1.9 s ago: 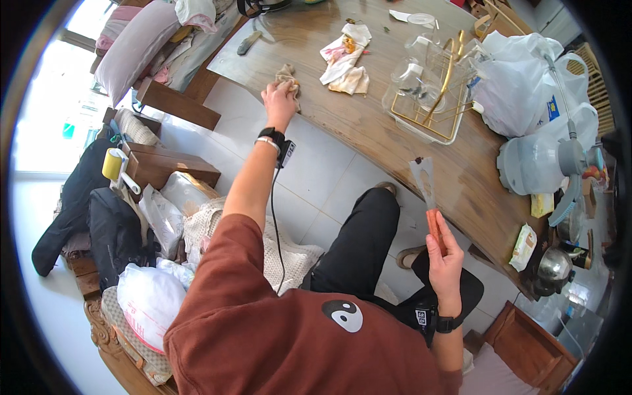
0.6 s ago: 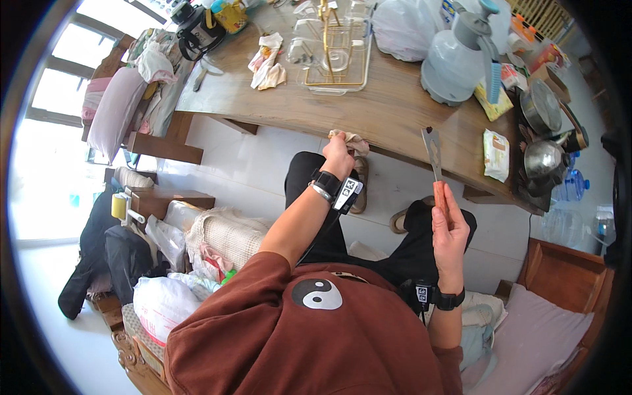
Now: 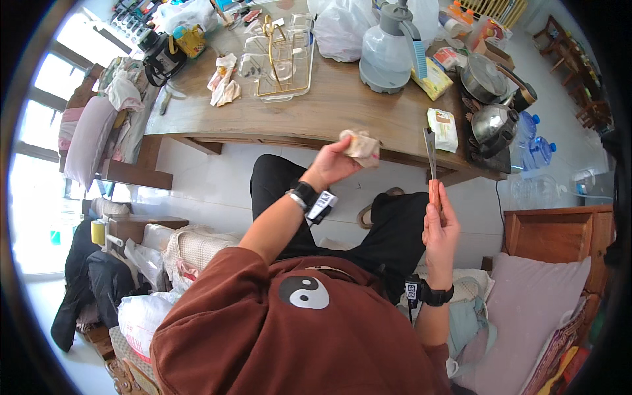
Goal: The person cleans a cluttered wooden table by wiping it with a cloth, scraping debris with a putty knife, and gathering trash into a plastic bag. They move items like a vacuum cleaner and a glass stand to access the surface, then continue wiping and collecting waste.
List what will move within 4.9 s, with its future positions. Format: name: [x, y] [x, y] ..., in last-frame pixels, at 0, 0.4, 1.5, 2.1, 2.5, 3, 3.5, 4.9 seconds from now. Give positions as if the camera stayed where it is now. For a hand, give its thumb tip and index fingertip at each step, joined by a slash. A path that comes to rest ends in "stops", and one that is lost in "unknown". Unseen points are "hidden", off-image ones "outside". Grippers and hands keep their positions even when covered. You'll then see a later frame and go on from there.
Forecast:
beige stained cloth: [361, 148] [294, 139] [162, 185] [166, 119] [202, 74] [204, 63] [207, 73] [210, 64]
orange-handled metal scraper: [433, 173] [389, 159] [234, 121] [216, 94] [194, 68] [194, 72] [190, 81] [137, 125]
left hand: [348, 135]/[367, 135] [275, 135]/[293, 123] [156, 185]/[160, 183] [163, 124]/[164, 121] [197, 80]/[201, 72] [202, 66]/[209, 59] [207, 70]/[217, 71] [140, 128]/[141, 133]
right hand: [430, 205]/[437, 185] [395, 188]/[397, 163] [239, 136]/[238, 123] [217, 99]/[219, 94] [191, 74]/[192, 68] [182, 87]/[189, 71] [180, 99]/[184, 81] [208, 68]/[210, 66]

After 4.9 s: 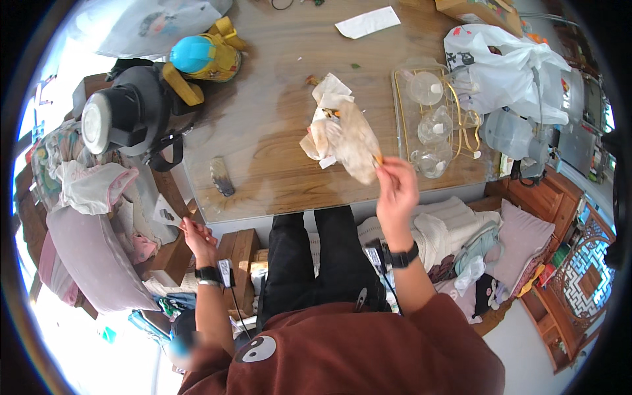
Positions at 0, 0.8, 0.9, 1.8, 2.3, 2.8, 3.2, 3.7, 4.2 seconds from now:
beige stained cloth: [354, 141] [374, 144] [365, 121] [302, 119] [300, 105] [268, 82] [299, 73] [314, 53] [301, 89]
orange-handled metal scraper: [176, 219] hidden hidden hidden [181, 194] [178, 196] [179, 198] [175, 198] [173, 199]
pile of stained tissues and peels: [326, 117] [326, 117] [323, 116] [325, 90] [341, 27] stops
left hand: [184, 218]/[193, 224] [178, 185]/[183, 198] [177, 186]/[183, 198] [180, 188]/[184, 195] stops
right hand: [379, 170]/[383, 168] [347, 133]/[362, 119] [353, 118]/[362, 102] [324, 136]/[307, 126] [291, 131]/[277, 115] [268, 107]/[256, 92] [312, 91]/[300, 70] [309, 70]/[310, 48] [305, 123]/[297, 106]

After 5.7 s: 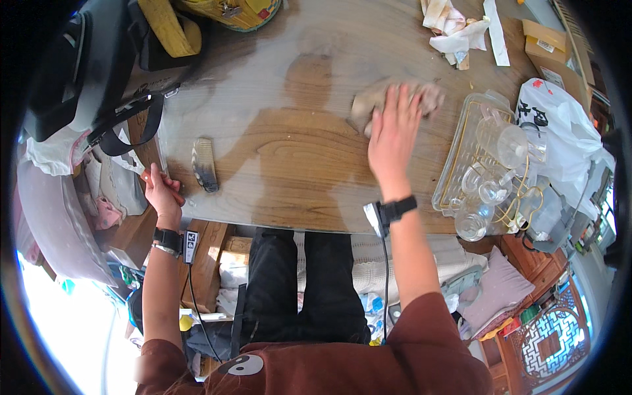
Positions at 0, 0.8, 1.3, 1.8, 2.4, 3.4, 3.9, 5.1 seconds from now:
beige stained cloth: [393, 103] [315, 150] [296, 88] [305, 130] [307, 190] [421, 132] [444, 57] [418, 109]
pile of stained tissues and peels: [454, 30] [454, 30] [454, 30] [454, 30] [454, 30] [454, 30] [460, 48] hidden
left hand: [152, 164]/[159, 174] [155, 164]/[164, 174] [153, 165]/[161, 175] [156, 166]/[163, 177] [151, 163]/[159, 172] [150, 164]/[152, 172] [151, 165]/[155, 177] [142, 163]/[146, 174]
right hand: [376, 120]/[390, 96] [301, 192]/[299, 165] [297, 116]/[296, 85] [299, 169]/[289, 143] [313, 215]/[298, 197] [405, 147]/[423, 128] [428, 62]/[444, 50] [391, 133]/[411, 112]

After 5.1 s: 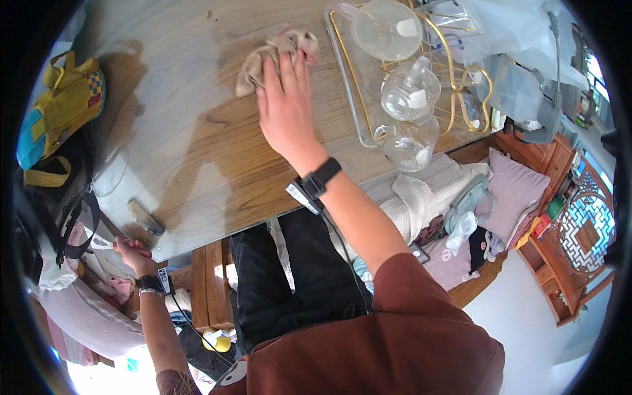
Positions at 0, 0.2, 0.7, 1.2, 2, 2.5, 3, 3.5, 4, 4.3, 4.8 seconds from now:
beige stained cloth: [276, 59] [279, 69] [279, 69] [279, 69] [279, 69] [279, 69] [272, 71] [304, 134] [239, 3] [216, 58] [210, 28]
orange-handled metal scraper: [111, 245] [109, 245] [125, 267] [252, 230] [340, 166] [192, 209] [191, 231] [163, 238] [192, 226] [188, 225] [197, 187]
gold rack with glasses and tray: [407, 81] [407, 81] [374, 67] [363, 68] [367, 67] [383, 68] [418, 72] stops
left hand: [115, 237]/[123, 244] [116, 235]/[126, 243] [127, 252]/[137, 261] [244, 244]/[238, 247] [313, 175]/[306, 185] [204, 220]/[200, 226] [216, 238]/[213, 244] [195, 248]/[193, 253] [225, 243]/[222, 248] [226, 239]/[225, 243] [233, 212]/[243, 187]
right hand: [268, 99]/[273, 66] [289, 148]/[290, 122] [417, 120]/[413, 118] [407, 112]/[400, 119] [421, 107]/[415, 114] [435, 111]/[429, 113] [279, 67]/[276, 40] [314, 182]/[312, 158] [232, 38]/[242, 4] [208, 95]/[199, 65] [258, 241]/[251, 215]

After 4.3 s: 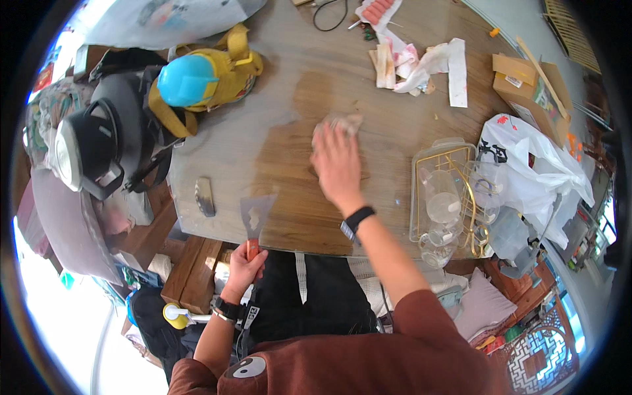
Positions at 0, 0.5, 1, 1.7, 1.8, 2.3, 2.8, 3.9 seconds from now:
beige stained cloth: [339, 130] [352, 113] stops
orange-handled metal scraper: [254, 229] [284, 212] [393, 191] [384, 193] stops
beige and black comb: [204, 197] [204, 197] [206, 197] [198, 225] [193, 233] [193, 237] [184, 231] [149, 265]
large black thermos with strap: [111, 133] [111, 133] [111, 133] [111, 133] [115, 140] [131, 152] [263, 216] [191, 262]
left hand: [266, 251]/[262, 252] [293, 239]/[302, 223] [220, 214]/[210, 204] [212, 231]/[203, 233] [206, 238]/[198, 242] [205, 242]/[201, 247] [194, 233]/[192, 236] [154, 276]/[165, 258]
right hand: [315, 148]/[322, 123] [291, 264]/[294, 244] [378, 217]/[380, 218] [167, 178]/[187, 152] [149, 162]/[174, 140] [184, 164]/[188, 152] [322, 243]/[323, 217] [232, 290]/[231, 274]

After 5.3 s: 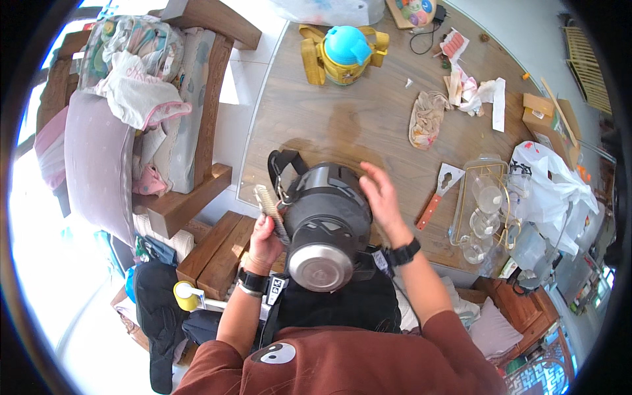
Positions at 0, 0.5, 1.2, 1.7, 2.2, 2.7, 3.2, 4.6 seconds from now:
beige and black comb: [271, 212] [351, 226] [309, 178] stops
large black thermos with strap: [326, 222] [387, 236] [382, 233] stops
translucent plastic bag with packets: [326, 10] [326, 10] [326, 10] [326, 10] [326, 10] [326, 10] outside hidden
left hand: [264, 221]/[277, 203] [343, 233]/[357, 216] [286, 202]/[282, 194] [186, 215]/[190, 213] [151, 127]/[156, 114] [152, 0]/outside outside unknown
right hand: [370, 177]/[368, 164] [433, 210]/[421, 199] [382, 287]/[377, 283] [370, 279]/[369, 270] [297, 281]/[301, 272] [305, 263]/[310, 256] [257, 226]/[265, 220] unknown

